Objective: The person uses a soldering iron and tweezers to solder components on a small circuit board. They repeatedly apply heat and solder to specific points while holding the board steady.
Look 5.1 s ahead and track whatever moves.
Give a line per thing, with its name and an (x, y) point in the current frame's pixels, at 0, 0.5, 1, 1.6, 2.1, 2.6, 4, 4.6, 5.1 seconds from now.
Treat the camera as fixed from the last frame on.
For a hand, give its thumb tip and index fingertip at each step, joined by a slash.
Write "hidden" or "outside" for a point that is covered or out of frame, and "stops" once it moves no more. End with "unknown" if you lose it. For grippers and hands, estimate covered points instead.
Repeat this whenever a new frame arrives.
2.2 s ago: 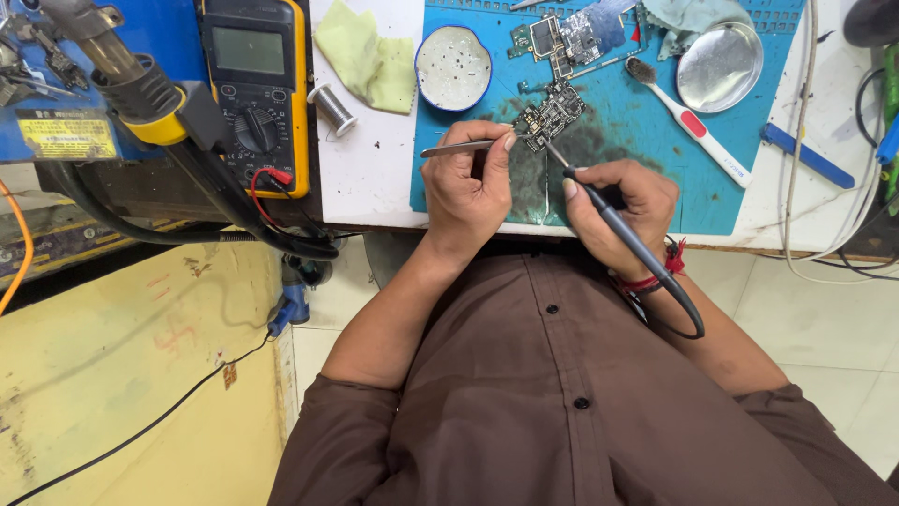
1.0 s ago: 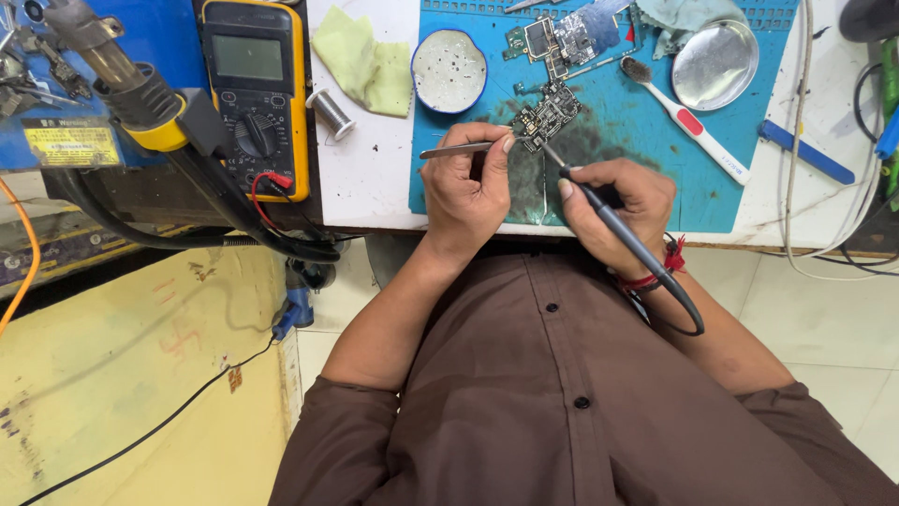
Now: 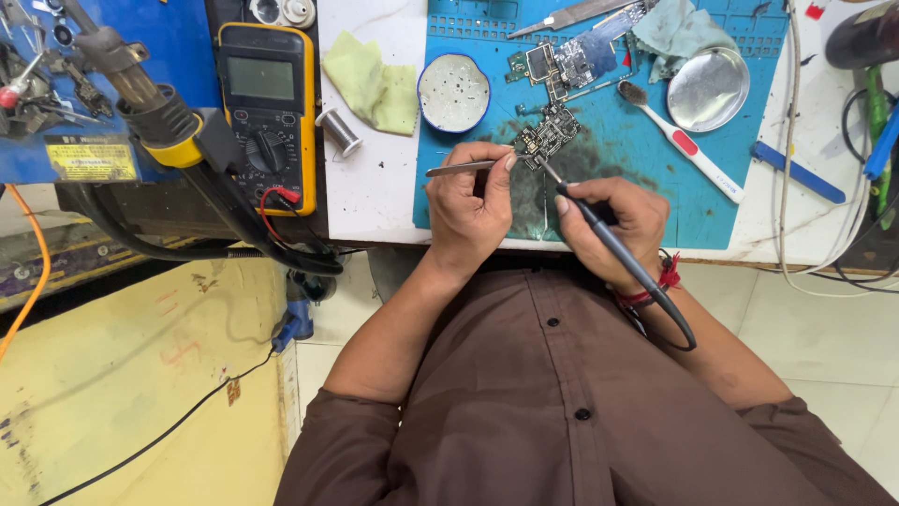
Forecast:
right hand: (564, 198)/(575, 189) (566, 200)/(577, 191) (571, 200)/(581, 193) (572, 200)/(582, 195) (570, 198)/(580, 194) (569, 198)/(578, 192) (575, 191)/(587, 183) stops

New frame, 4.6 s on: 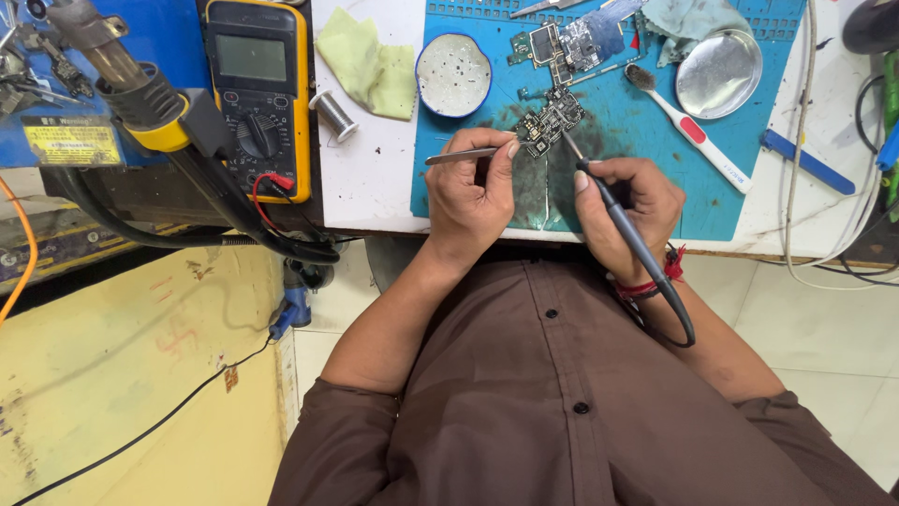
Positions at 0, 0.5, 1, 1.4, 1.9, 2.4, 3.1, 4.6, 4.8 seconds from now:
metal tweezers: (472, 153) (472, 153) (472, 153) (472, 152) (473, 152) (473, 152) (491, 148) (485, 145) (484, 145)
left hand: (513, 141)/(507, 138) (513, 142)/(508, 138) (513, 141)/(507, 138) (513, 140)/(507, 137) (513, 141)/(507, 138) (513, 141)/(507, 138) (532, 139)/(526, 133) (526, 134)/(520, 131) (525, 135)/(519, 132)

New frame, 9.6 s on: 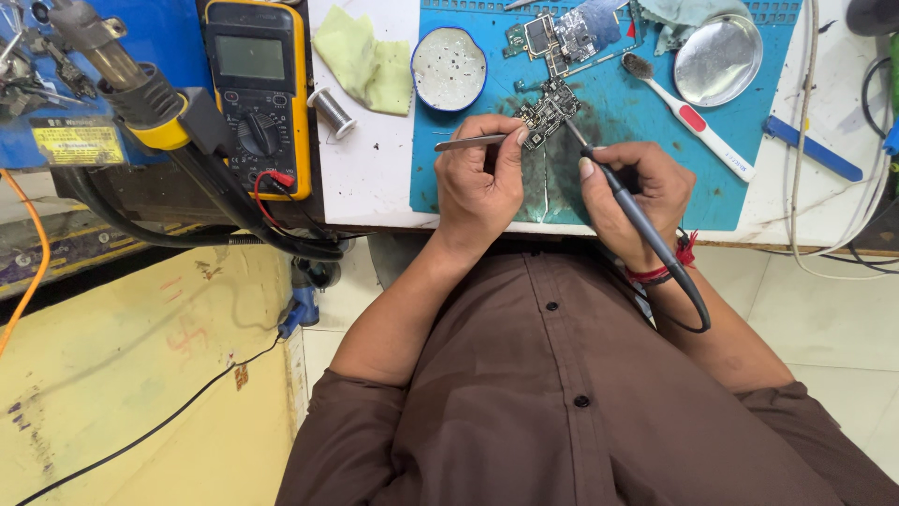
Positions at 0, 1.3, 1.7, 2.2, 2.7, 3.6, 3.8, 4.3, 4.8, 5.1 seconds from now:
grey soldering iron: (632, 211) (638, 208) (640, 212) (637, 220) (629, 233) (640, 170) (649, 176) (660, 208) stops
metal tweezers: (480, 141) (481, 140) (482, 140) (470, 127) (513, 161) (498, 176) (488, 162) (486, 150) stops
small black circuit board: (549, 112) (549, 111) (550, 115) (552, 133) (570, 150) (572, 137) stops
left hand: (522, 128)/(516, 125) (522, 129)/(516, 126) (523, 131)/(517, 128) (500, 125)/(496, 114) (530, 164)/(537, 149) (521, 169)/(521, 130) (518, 156)/(519, 133) (517, 141)/(520, 132) stops
right hand: (589, 161)/(602, 155) (597, 157)/(609, 152) (597, 158)/(609, 155) (599, 169)/(607, 147) (594, 180)/(603, 146) (601, 149)/(634, 97) (613, 141)/(630, 115) (591, 166)/(605, 163) stops

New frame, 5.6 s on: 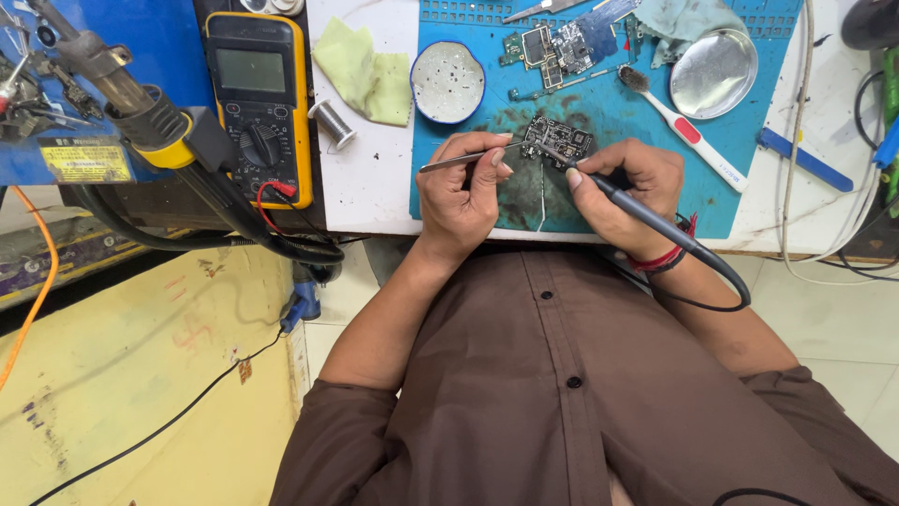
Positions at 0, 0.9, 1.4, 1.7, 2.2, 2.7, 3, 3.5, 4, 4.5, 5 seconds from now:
grey soldering iron: (641, 211) (639, 211) (640, 211) (639, 210) (642, 210) (639, 210) (643, 212) (642, 210) (644, 211) (642, 211) (618, 187)
right hand: (576, 170)/(589, 169) (575, 171)/(586, 168) (576, 171)/(587, 168) (577, 169)/(590, 168) (578, 170)/(590, 168) (576, 172)/(587, 170) (577, 172)/(589, 170) (578, 171)/(589, 170) (580, 168)/(591, 167) (579, 170)/(589, 170) (567, 167)/(605, 125)

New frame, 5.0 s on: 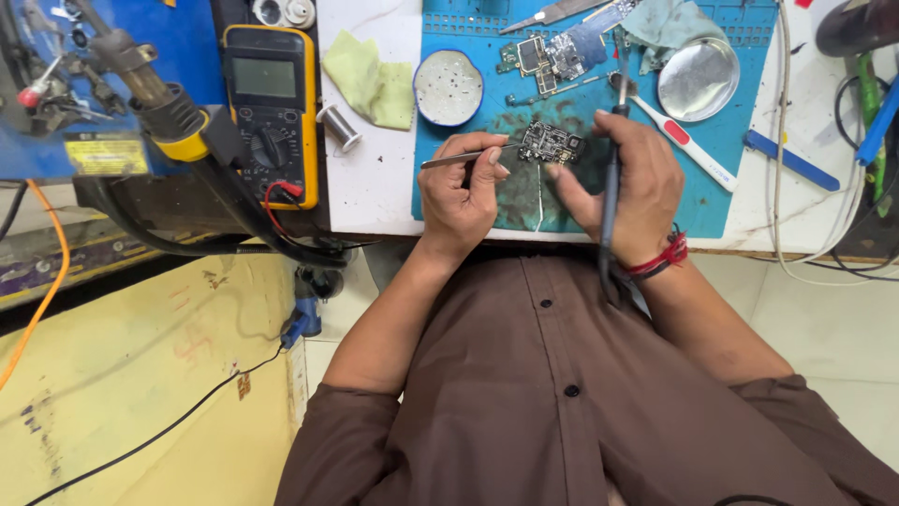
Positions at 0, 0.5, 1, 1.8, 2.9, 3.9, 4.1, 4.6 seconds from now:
grey soldering iron: (612, 183) (613, 181) (650, 183) (633, 195) (637, 191) (636, 189) (661, 170) (599, 194)
metal tweezers: (471, 155) (468, 156) (474, 152) (474, 155) (478, 154) (486, 156) (490, 157) (487, 187)
left hand: (494, 145)/(500, 136) (496, 147)/(501, 137) (502, 146)/(507, 135) (503, 143)/(508, 129) (507, 143)/(510, 132) (514, 149)/(513, 141) (513, 151)/(511, 140) (510, 173)/(506, 155)
right hand: (563, 165)/(600, 123) (585, 156)/(602, 116) (579, 144)/(587, 136) (570, 154)/(579, 148) (575, 151)/(584, 145) (597, 143)/(601, 114) (650, 154)/(625, 121) (547, 187)/(593, 118)

